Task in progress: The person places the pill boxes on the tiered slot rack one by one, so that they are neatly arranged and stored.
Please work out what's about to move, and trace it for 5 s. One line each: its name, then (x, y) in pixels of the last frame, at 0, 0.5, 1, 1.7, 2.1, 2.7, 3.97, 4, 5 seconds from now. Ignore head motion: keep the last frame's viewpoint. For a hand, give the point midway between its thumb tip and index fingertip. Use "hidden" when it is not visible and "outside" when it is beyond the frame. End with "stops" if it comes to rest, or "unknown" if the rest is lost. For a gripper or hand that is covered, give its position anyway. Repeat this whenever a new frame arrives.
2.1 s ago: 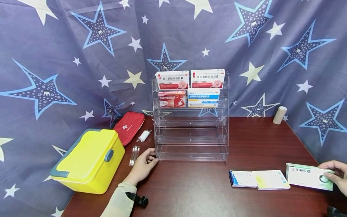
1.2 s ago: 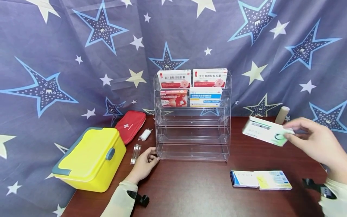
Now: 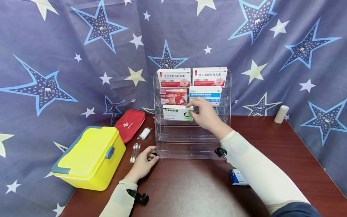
yellow and white pill box: (274, 179) (274, 179) (274, 179) (274, 179) (274, 179) (274, 179) (276, 174) (276, 174) (269, 144)
right hand: (184, 110) (180, 112) (180, 113) (194, 112) (235, 134) (268, 165) (274, 168) (274, 168) (276, 140)

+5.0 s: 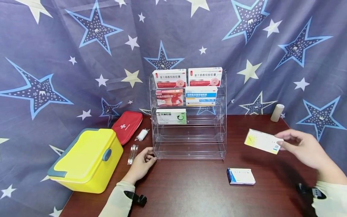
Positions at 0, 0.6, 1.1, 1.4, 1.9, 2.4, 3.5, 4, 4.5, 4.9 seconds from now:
yellow and white pill box: (264, 142) (224, 108) (203, 108) (202, 114) stops
right hand: (271, 139) (234, 107) (211, 104) (209, 109) (209, 112) (209, 112) (233, 147) (239, 169) (241, 174) (242, 173)

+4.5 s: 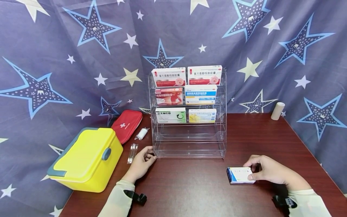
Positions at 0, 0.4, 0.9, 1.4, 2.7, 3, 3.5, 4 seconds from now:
blue and white pill box: (241, 175) (242, 174) (242, 173) (236, 160) (171, 133) (170, 134) stops
right hand: (241, 173) (242, 172) (244, 171) (240, 158) (173, 131) stops

